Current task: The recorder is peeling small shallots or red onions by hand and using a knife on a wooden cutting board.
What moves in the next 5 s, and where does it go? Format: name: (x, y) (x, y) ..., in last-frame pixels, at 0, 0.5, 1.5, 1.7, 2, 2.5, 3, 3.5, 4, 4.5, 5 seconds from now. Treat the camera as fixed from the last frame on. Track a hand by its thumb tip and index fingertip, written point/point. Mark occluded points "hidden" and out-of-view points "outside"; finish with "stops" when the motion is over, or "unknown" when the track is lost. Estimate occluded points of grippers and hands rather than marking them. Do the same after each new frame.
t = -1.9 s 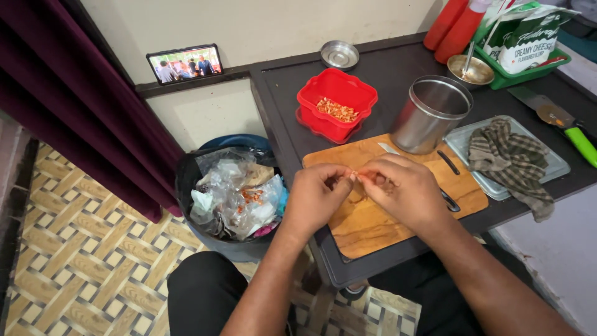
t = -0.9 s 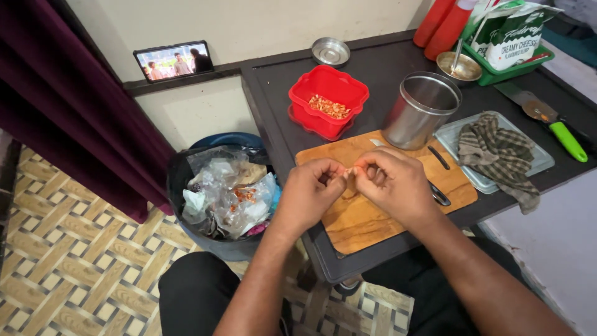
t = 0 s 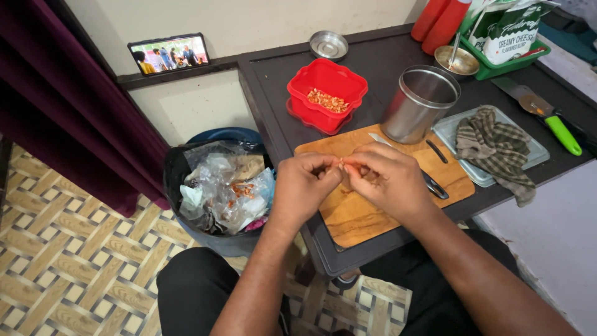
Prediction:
small orange-red food piece: (340, 163) (344, 173) (357, 167) (358, 168) (357, 172) (357, 178) (350, 168) (234, 137) (274, 158) (311, 163) (304, 156)
left hand: (339, 168)/(338, 164) (344, 180)/(342, 176) (348, 176)/(353, 166) (355, 174)/(356, 166) (355, 178)/(349, 169) (359, 185)/(354, 175) (341, 167)/(340, 159) (236, 142)/(235, 136) (273, 162)/(278, 158) (304, 170)/(309, 166) (302, 164)/(302, 157)
right hand: (347, 170)/(348, 159) (348, 180)/(354, 175) (360, 172)/(361, 168) (360, 174)/(360, 171) (359, 178)/(360, 171) (362, 182)/(360, 182) (363, 173)/(358, 174) (252, 117)/(247, 110) (286, 171)/(273, 154) (317, 161)/(320, 155) (339, 104)/(341, 102)

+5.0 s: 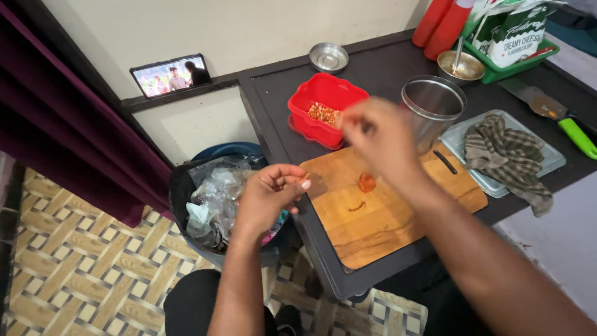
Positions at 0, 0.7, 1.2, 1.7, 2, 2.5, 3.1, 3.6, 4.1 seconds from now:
small orange-red food piece: (307, 175) (323, 176) (326, 182) (320, 174) (313, 166) (329, 168) (335, 174) (338, 179) (336, 181)
left hand: (305, 185)/(304, 177) (322, 181)/(320, 175) (324, 186)/(320, 177) (318, 178)/(320, 178) (307, 170)/(312, 162) (319, 176)/(320, 165) (328, 179)/(328, 168) (336, 184)/(334, 176) (321, 178)/(324, 173)
right hand: (340, 122)/(341, 120) (332, 190)/(325, 173) (330, 189)/(333, 182) (334, 165)/(333, 157) (351, 106)/(347, 100) (340, 169)/(334, 158) (343, 182)/(339, 165) (342, 187)/(344, 177) (342, 184)/(347, 176)

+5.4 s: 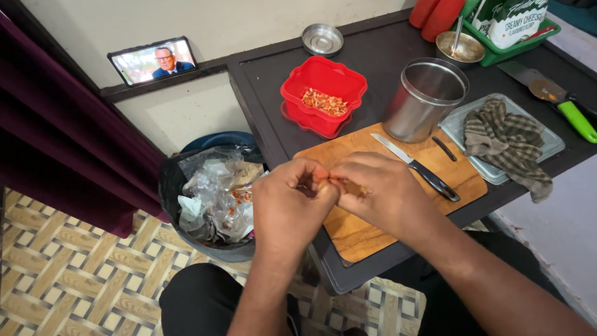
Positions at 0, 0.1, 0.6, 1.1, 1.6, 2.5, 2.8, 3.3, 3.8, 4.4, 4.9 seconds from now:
small orange-red food piece: (329, 180) (329, 181) (330, 176) (327, 171) (319, 180) (329, 191) (298, 163) (288, 148) (297, 98) (316, 121) (314, 130)
left hand: (330, 182)/(321, 175) (328, 183)/(320, 177) (327, 179)/(320, 170) (327, 175)/(319, 169) (320, 184)/(310, 185) (315, 190)/(323, 191) (293, 163)/(299, 165) (279, 152)/(285, 153) (288, 104)/(293, 105) (317, 126)/(314, 128) (311, 131)/(312, 138)
right hand: (335, 191)/(335, 172) (334, 190)/(334, 173) (334, 187)/(332, 175) (333, 177)/(331, 165) (326, 192)/(324, 175) (340, 190)/(336, 179) (357, 125)/(354, 117) (330, 77)/(326, 74) (328, 76)/(319, 78) (323, 133)/(322, 116) (318, 138)/(317, 125)

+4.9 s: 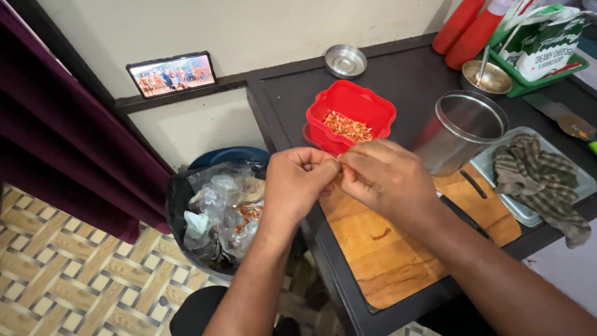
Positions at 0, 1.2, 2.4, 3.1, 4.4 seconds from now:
small orange-red food piece: (339, 161) (346, 147) (333, 136) (342, 137) (346, 156)
left hand: (335, 161)/(334, 167) (338, 151)/(345, 153) (327, 142)/(330, 133) (338, 144)/(337, 132) (341, 156)/(338, 144)
right hand: (344, 171)/(344, 158) (356, 151)/(348, 145) (361, 113)/(354, 113) (352, 142)/(347, 135) (350, 160)/(351, 151)

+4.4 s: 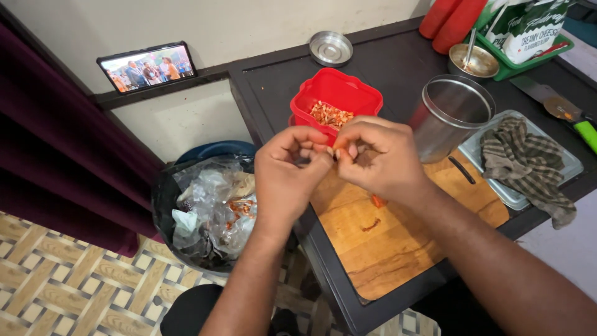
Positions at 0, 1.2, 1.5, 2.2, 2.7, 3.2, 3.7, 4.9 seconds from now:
small orange-red food piece: (334, 153) (206, 161) hidden hidden hidden hidden hidden hidden
thin reddish-brown food strip: (371, 226) (371, 226) (371, 226) (377, 228) (385, 229) (394, 218) (391, 223) (395, 218)
left hand: (329, 153)/(326, 141) (203, 172)/(205, 156) (226, 159)/(222, 150) (357, 228)/(349, 220) (364, 218)/(354, 213) (364, 202)/(365, 204) (359, 204)/(359, 210) (379, 218)/(382, 213)
right hand: (338, 157)/(339, 148) (357, 110)/(349, 109) (356, 96)/(357, 95) (377, 220)/(370, 206) (383, 227)/(380, 217) (387, 211)/(382, 197) (391, 218)/(384, 206) (394, 203)/(381, 196)

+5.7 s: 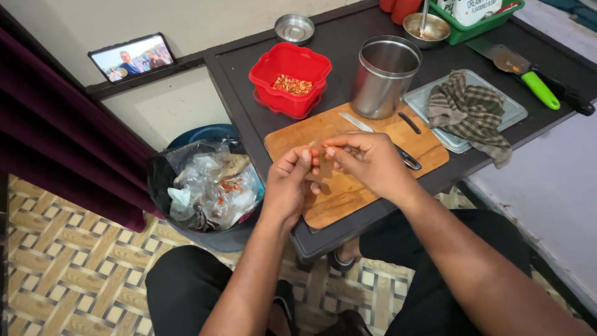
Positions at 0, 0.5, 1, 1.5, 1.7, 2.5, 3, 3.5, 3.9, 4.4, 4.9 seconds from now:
thin reddish-brown food strip: (314, 146) (248, 134) (196, 147) (186, 147) (191, 149) (260, 156) (277, 163) (277, 167) (289, 174) (294, 179) (286, 170)
left hand: (307, 152)/(317, 154) (251, 148)/(259, 145) (186, 158)/(198, 155) (179, 158)/(193, 156) (185, 158)/(199, 158) (251, 161)/(262, 161) (273, 167)/(279, 163) (271, 173)/(270, 164) (281, 184)/(284, 169) (289, 185)/(288, 177) (279, 177)/(278, 171)
right hand: (332, 154)/(324, 144) (294, 129)/(294, 122) (218, 133)/(213, 128) (178, 136)/(185, 134) (187, 132)/(179, 124) (270, 157)/(264, 151) (287, 163)/(280, 157) (289, 172)/(284, 162) (299, 182)/(297, 175) (307, 189)/(307, 179) (304, 175)/(305, 166)

